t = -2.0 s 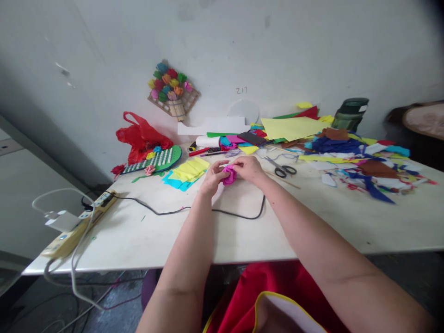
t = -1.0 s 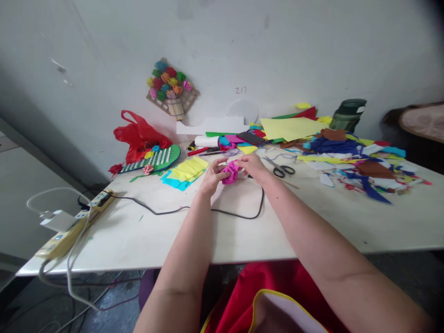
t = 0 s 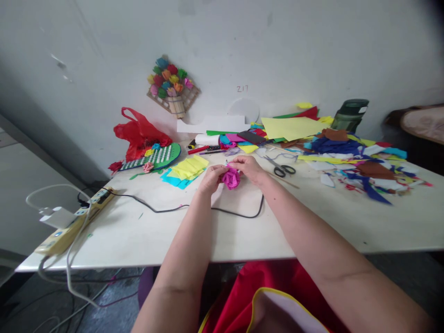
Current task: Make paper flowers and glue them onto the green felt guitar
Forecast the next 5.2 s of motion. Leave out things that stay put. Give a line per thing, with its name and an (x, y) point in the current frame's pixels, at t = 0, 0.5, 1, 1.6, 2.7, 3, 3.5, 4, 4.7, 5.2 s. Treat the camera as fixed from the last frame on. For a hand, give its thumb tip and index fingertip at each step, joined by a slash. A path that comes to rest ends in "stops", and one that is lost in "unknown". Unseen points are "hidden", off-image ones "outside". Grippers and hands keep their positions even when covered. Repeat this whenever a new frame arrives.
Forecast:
pink paper flower: (232, 178) (228, 174) (224, 172) (223, 174) (223, 177) stops
thin wooden stick: (286, 182) hidden hidden (258, 172) (226, 167) (224, 167) (227, 167) stops
right hand: (229, 165)/(231, 166) (247, 150)/(245, 155) (261, 169)/(263, 165) (265, 169)/(264, 165) (231, 169)/(225, 163) (231, 170)/(224, 164) (232, 169)/(224, 165) (230, 169)/(222, 166) (230, 170)/(223, 165) (230, 165)/(226, 169)

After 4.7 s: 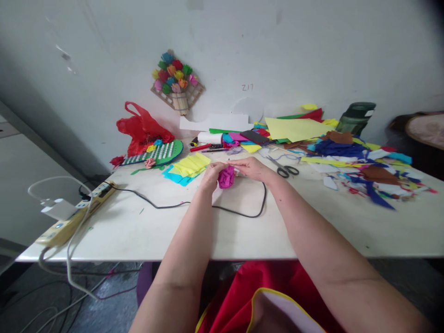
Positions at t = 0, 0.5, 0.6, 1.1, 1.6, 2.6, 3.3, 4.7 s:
right hand: (233, 168)/(226, 164) (233, 164)/(229, 168) (232, 163)/(233, 172) (233, 166)/(232, 171) (232, 165)/(229, 166) (233, 166)/(232, 168) (233, 166)/(229, 166) (235, 167)/(228, 165)

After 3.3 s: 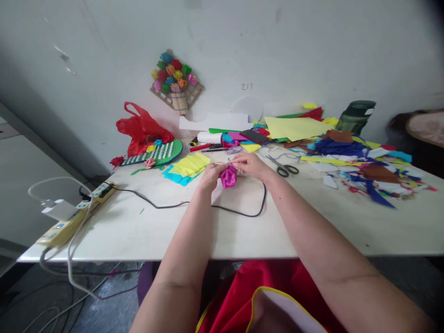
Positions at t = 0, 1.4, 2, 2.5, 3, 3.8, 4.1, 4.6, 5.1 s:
thin wooden stick: (228, 164) (233, 164) (232, 164) (236, 166) (237, 164) hidden hidden (237, 164) hidden
left hand: (229, 165)/(222, 174) (227, 162)/(225, 168) (227, 164)/(223, 170) (226, 163)/(224, 168) (232, 171)/(228, 164) (224, 157)/(227, 163) (226, 159)/(226, 164) (227, 161)/(224, 169) (226, 160)/(223, 164)

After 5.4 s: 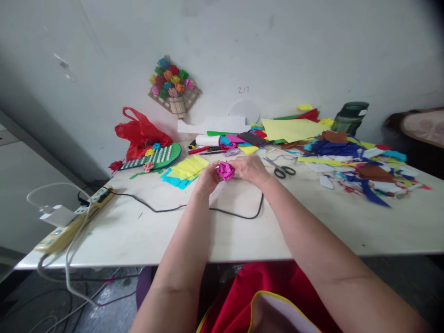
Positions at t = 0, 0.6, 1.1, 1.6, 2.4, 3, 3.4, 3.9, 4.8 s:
pink paper flower: (225, 170) (225, 169) (224, 170) (224, 170) (218, 167) (214, 166) stops
white hot glue gun: hidden hidden hidden hidden (232, 173) (232, 173) (232, 173) (229, 173) (249, 153)
thin wooden stick: hidden hidden hidden hidden (230, 167) (252, 174) hidden hidden (262, 187)
left hand: (219, 163)/(220, 164) (224, 169)/(222, 160) (223, 168)/(222, 161) (223, 168)/(221, 162) (217, 166)/(215, 160) (213, 164)/(210, 158) stops
right hand: (233, 166)/(230, 167) (232, 163)/(228, 165) (230, 164)/(227, 166) (230, 164)/(226, 165) (234, 164)/(230, 158) (258, 168)/(256, 168) (253, 165)/(252, 161) (239, 179)/(237, 172) (241, 163)/(244, 163)

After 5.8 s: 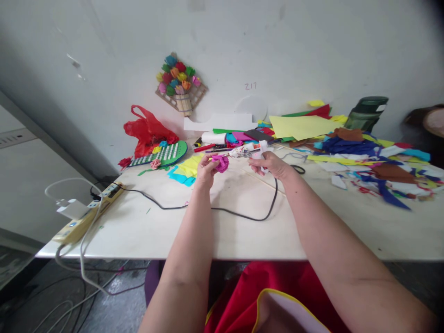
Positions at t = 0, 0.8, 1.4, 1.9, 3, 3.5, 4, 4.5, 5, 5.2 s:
pink paper flower: (221, 164) (221, 162) (221, 162) (221, 162) (220, 162) (217, 161) (215, 161) (221, 163) (231, 169) (231, 169)
white hot glue gun: (254, 149) (254, 147) (254, 148) (252, 148) (247, 149) (250, 145) (245, 150) (232, 171) (242, 173) (242, 173)
left hand: (219, 162)/(216, 155) (221, 161)/(217, 155) (221, 161)/(217, 153) (221, 161)/(217, 153) (222, 160)/(217, 155) (217, 159)/(212, 154) (212, 160)/(209, 155) (219, 162)/(216, 155) (231, 167)/(228, 161) (231, 168)/(229, 161)
right hand: (249, 162)/(255, 169) (248, 160)/(258, 165) (248, 161)/(256, 166) (248, 162)/(258, 167) (244, 162)/(249, 164) (247, 157)/(255, 163) (246, 158)/(246, 156) (238, 171)/(234, 167) (235, 159)/(232, 160) (235, 161)/(233, 161)

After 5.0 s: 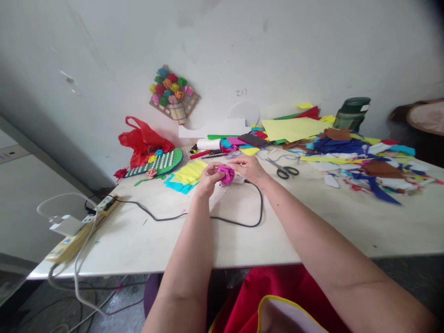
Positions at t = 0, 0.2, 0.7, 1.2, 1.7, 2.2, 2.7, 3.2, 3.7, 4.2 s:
pink paper flower: (226, 175) (226, 175) (227, 175) (227, 176) (225, 175) (216, 170) (213, 173) (205, 173) (205, 174) (207, 175)
left hand: (225, 173)/(223, 167) (226, 174)/(224, 167) (227, 174)/(225, 165) (227, 174)/(225, 168) (225, 173)/(222, 168) (214, 168)/(210, 165) (211, 169)/(208, 167) (203, 169)/(200, 168) (203, 171)/(199, 169) (206, 172)/(203, 170)
right hand: (229, 165)/(227, 165) (229, 166)/(228, 166) (231, 167)/(228, 168) (232, 169)/(228, 169) (233, 169)/(228, 165) (243, 166)/(239, 164) (242, 168)/(238, 165) (254, 162)/(250, 159) (258, 179)/(258, 180) (257, 174)/(257, 171)

